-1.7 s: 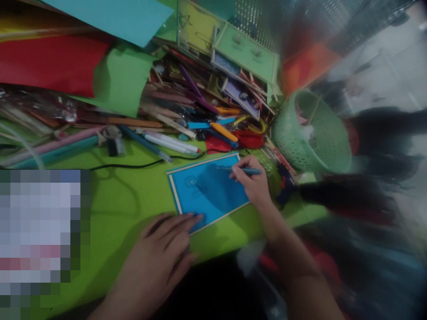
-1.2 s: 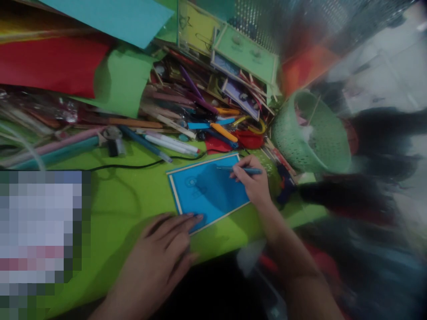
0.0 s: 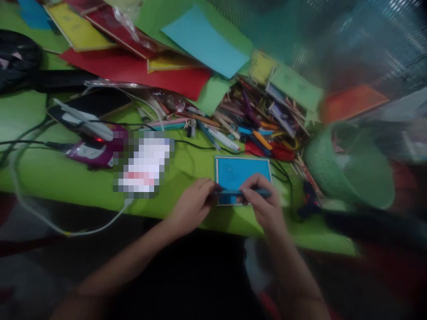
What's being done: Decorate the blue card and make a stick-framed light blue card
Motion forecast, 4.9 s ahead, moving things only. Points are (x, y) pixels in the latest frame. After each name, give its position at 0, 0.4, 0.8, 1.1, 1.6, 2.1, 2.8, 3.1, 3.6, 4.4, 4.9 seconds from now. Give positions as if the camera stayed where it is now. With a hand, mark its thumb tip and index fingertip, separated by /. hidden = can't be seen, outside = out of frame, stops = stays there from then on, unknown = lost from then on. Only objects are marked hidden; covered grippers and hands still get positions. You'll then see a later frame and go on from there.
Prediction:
blue pen: (243, 192) (232, 199) (235, 155) (202, 134) hidden hidden hidden hidden (202, 130) stops
white pen: hidden hidden hidden hidden hidden (201, 112) (218, 147) (217, 155) (248, 191) (227, 151) (191, 119)
left hand: (212, 193)/(219, 195) (207, 202)/(220, 194) (200, 185)/(196, 165) (203, 188)/(203, 171) (206, 192)/(209, 176) (207, 193)/(211, 177) (191, 177)/(185, 160) (191, 175)/(188, 156) (226, 199)/(220, 205) (214, 196)/(208, 201) (215, 199)/(216, 198)
right hand: (243, 189)/(242, 191) (230, 194)/(230, 198) (226, 157)/(226, 156) (207, 140)/(200, 137) (207, 112)/(204, 109) (211, 113)/(210, 114) (239, 141)/(241, 138) (240, 149)/(242, 145) (236, 191)/(230, 194) (234, 154)/(235, 152) (200, 120)/(198, 117)

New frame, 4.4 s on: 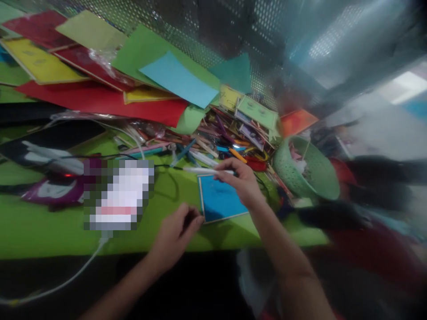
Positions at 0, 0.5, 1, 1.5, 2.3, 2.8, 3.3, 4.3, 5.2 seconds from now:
white pen: (209, 172) (172, 144) (176, 146) stops
magenta pen: hidden hidden (230, 136) (228, 171) (264, 227) (258, 175) (249, 177) stops
left hand: (201, 216)/(196, 222) (202, 218)/(203, 218) (201, 219)/(203, 217) (193, 210)/(197, 192) (245, 243)/(225, 247) (221, 228)/(214, 232) (214, 227)/(211, 233) (213, 229)/(210, 234) (211, 229)/(210, 234)
right hand: (215, 173)/(216, 171) (181, 144)/(178, 143) (229, 139)/(227, 136) (232, 175)/(229, 171) (259, 225)/(249, 236) (260, 173)/(256, 174) (244, 176)/(246, 179) stops

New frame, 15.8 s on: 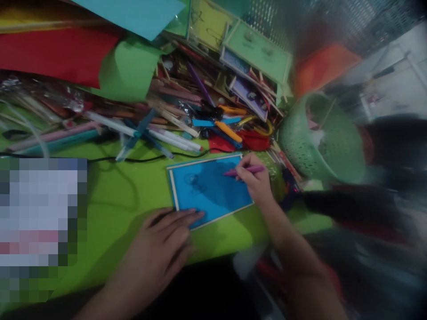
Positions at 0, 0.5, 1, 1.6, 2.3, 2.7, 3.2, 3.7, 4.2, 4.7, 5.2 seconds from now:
left hand: (189, 241)/(193, 240) (190, 241)/(192, 241) (190, 241)/(195, 239) (189, 241)/(194, 239) (189, 241)/(195, 238) (189, 241)/(197, 236) (188, 241)/(196, 236) (188, 242)/(198, 235) (189, 241)/(199, 233) (188, 242)/(194, 239) (190, 242)/(193, 241)

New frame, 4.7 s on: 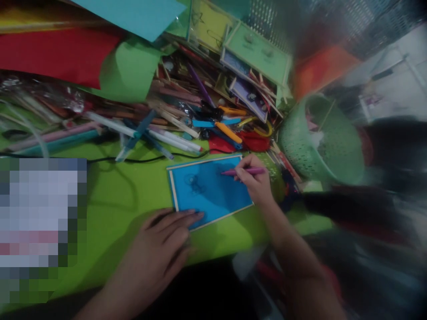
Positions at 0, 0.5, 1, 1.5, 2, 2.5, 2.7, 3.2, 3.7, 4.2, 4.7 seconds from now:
magenta pen: (243, 172) (242, 171) (241, 171) (242, 170) (243, 171) (241, 171) (242, 170) (241, 171) (241, 170) (242, 171) (252, 166)
right hand: (236, 169)/(239, 172) (235, 169)/(237, 172) (235, 168)/(237, 171) (236, 167)/(238, 170) (236, 168)/(238, 171) (235, 168)/(237, 170) (235, 167)/(237, 170) (235, 168)/(237, 171) (236, 168)/(237, 171) (235, 167)/(238, 171) (247, 162)/(248, 165)

